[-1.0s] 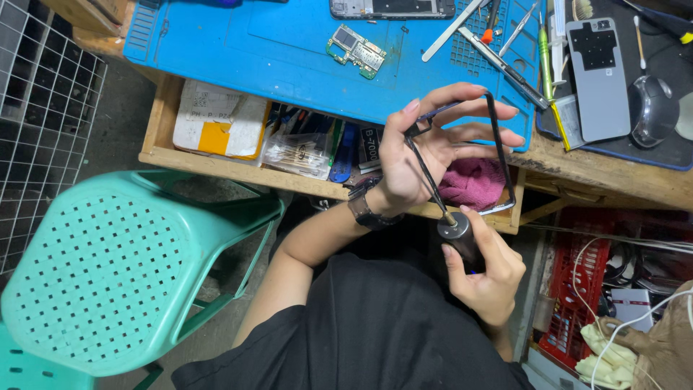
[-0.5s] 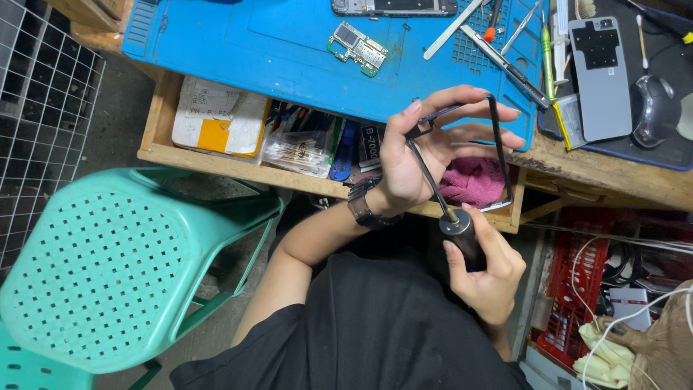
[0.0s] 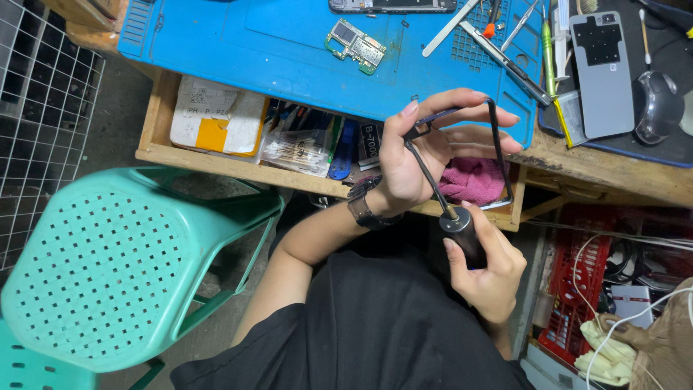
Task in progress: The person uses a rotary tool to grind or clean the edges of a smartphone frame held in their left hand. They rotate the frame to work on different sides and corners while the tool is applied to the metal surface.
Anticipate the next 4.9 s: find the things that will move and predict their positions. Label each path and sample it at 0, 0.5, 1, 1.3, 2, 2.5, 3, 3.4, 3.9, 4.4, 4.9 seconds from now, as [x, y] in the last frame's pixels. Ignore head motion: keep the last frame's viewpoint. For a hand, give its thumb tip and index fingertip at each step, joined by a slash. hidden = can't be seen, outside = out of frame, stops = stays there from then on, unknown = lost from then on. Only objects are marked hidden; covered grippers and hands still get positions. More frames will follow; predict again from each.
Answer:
left hand: [411, 103]/[480, 105] [413, 106]/[481, 110] [411, 107]/[478, 112] [413, 108]/[480, 112] [411, 107]/[482, 105] [410, 107]/[479, 103] [409, 105]/[480, 100] [416, 110]/[486, 102] [416, 112]/[483, 101] [410, 111]/[475, 97] [406, 110]/[471, 95]

